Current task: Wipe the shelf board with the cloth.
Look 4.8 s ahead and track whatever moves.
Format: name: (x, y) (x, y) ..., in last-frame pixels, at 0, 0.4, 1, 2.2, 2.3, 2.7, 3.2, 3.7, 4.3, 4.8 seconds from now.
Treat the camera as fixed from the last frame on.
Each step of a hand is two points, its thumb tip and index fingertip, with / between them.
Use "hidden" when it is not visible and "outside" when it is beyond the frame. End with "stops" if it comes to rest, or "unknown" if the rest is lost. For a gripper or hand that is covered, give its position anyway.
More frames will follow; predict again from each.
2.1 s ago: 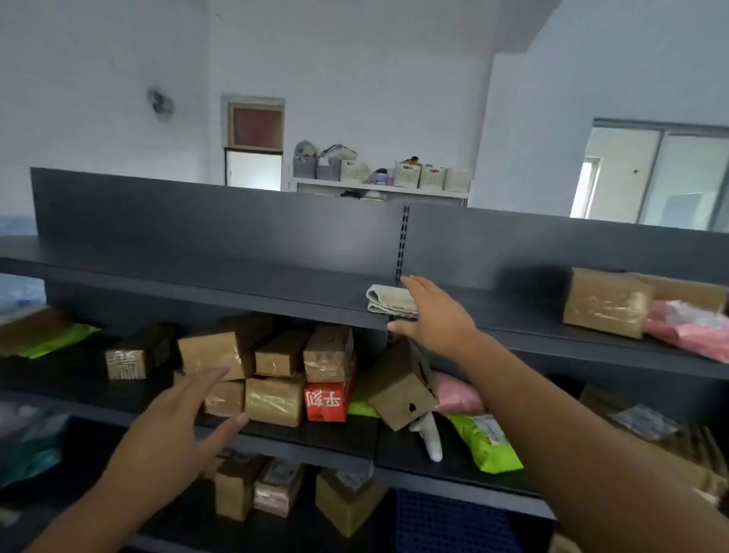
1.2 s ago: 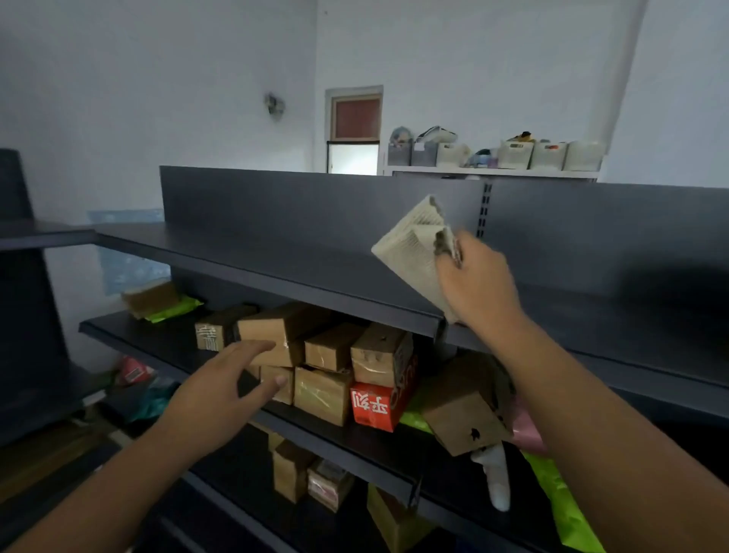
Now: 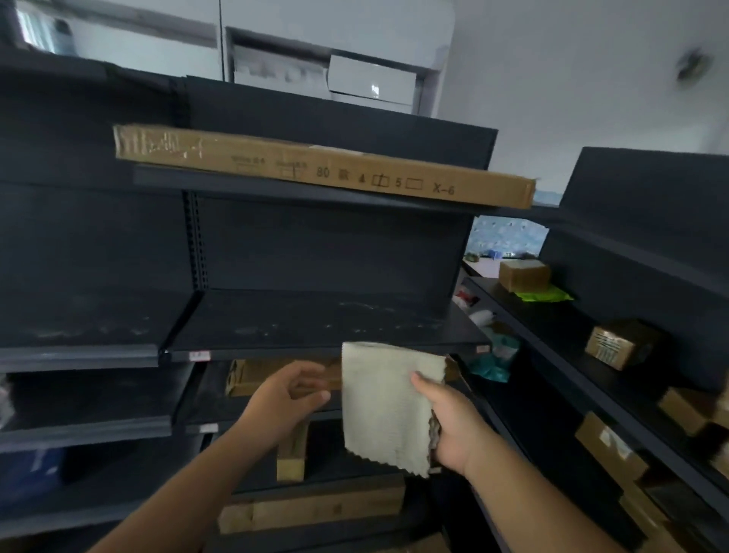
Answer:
beige ribbed cloth: (391, 406) (453, 338) (452, 317) (442, 305) (428, 296) (315, 300) (422, 319) (308, 313) (304, 299) (218, 324)
left hand: (330, 395)/(328, 372) (293, 356)/(291, 341) (299, 367)/(317, 353) (295, 373)/(314, 355) (294, 373)/(315, 353) (297, 376)/(316, 357) (296, 371)/(318, 352) (230, 369)/(250, 357) (125, 348)/(128, 351) (120, 353)/(125, 358)
right hand: (406, 374)/(393, 378) (465, 320)/(461, 323) (445, 317)/(449, 313) (440, 294)/(446, 298) (426, 294)/(431, 296) (306, 303)/(303, 304) (415, 308)/(423, 315) (302, 318)/(300, 319) (309, 300)/(309, 286) (197, 329)/(197, 324)

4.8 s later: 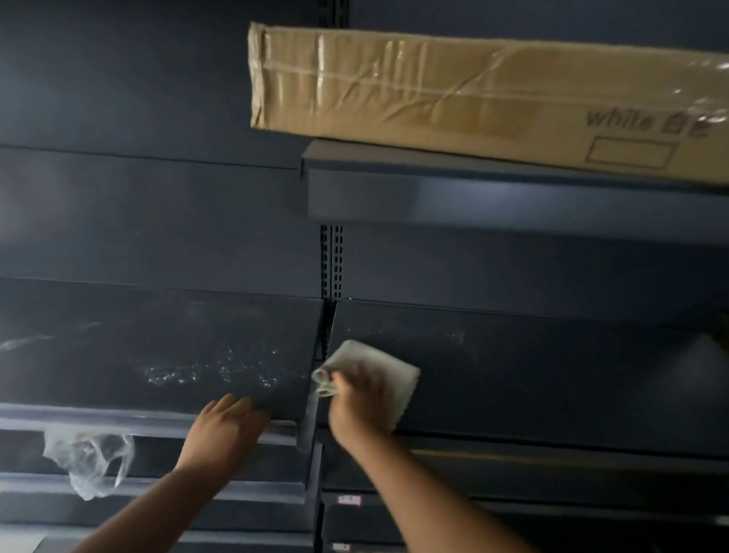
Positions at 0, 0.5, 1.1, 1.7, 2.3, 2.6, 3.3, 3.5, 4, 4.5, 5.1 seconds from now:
beige ribbed cloth: (370, 376) (521, 319) (407, 323) (413, 315) (302, 363) (223, 355) (283, 358) (220, 358) (67, 336) (273, 330) (151, 303)
left hand: (250, 435)/(256, 435) (234, 442)/(251, 429) (250, 422)/(257, 422) (214, 446)/(245, 432) (132, 410)/(140, 411) (133, 408)/(130, 413) (129, 409)/(131, 403) (98, 408)/(109, 399) outside outside/(11, 378) outside/(6, 378)
right hand: (345, 389)/(340, 372) (532, 307)/(527, 298) (385, 325)/(382, 321) (416, 311)/(417, 302) (274, 371)/(279, 355) (195, 356)/(199, 342) (244, 364)/(261, 352) (179, 368)/(197, 344) (58, 332)/(68, 322) (274, 314)/(290, 304) (116, 313)/(125, 303)

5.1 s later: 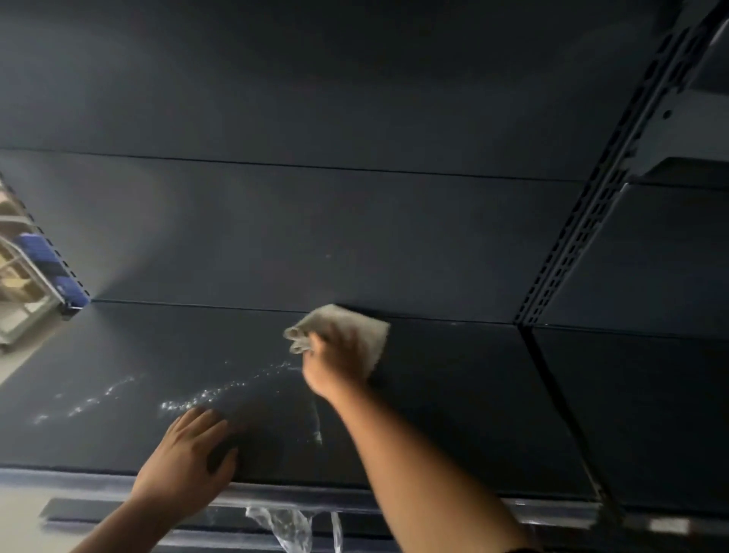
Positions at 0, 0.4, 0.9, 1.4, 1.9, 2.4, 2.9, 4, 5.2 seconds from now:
beige ribbed cloth: (341, 336) (346, 323) (451, 397) (202, 394) (245, 372) (339, 338) (128, 312) (4, 385) (61, 321)
left hand: (230, 454)/(234, 443) (227, 456)/(233, 443) (223, 456)/(238, 442) (47, 455)/(62, 454) (37, 448)/(57, 441) (39, 452)/(57, 440) (43, 451)/(67, 431) outside outside
right hand: (310, 350)/(307, 335) (356, 318)/(357, 309) (418, 388)/(419, 370) (153, 396)/(168, 376) (266, 356)/(268, 343) (307, 333)/(317, 322) (115, 315)/(117, 310) outside (23, 328)/(30, 314)

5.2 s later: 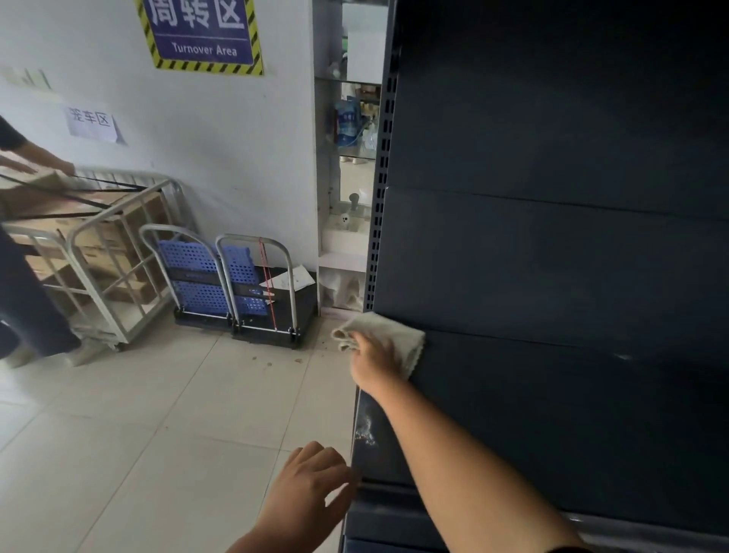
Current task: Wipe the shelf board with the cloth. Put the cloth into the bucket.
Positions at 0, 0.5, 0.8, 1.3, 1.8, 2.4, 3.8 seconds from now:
beige ribbed cloth: (384, 343) (426, 351) (482, 391) (272, 422) (325, 444) outside outside
left hand: (354, 489)/(355, 489) (351, 493)/(354, 492) (353, 490)/(358, 487) (306, 510)/(312, 510) (280, 428)/(290, 425) outside outside
right hand: (357, 348)/(347, 334) (439, 335)/(429, 327) (472, 402)/(468, 382) (291, 418)/(284, 407) (347, 411)/(332, 402) outside outside

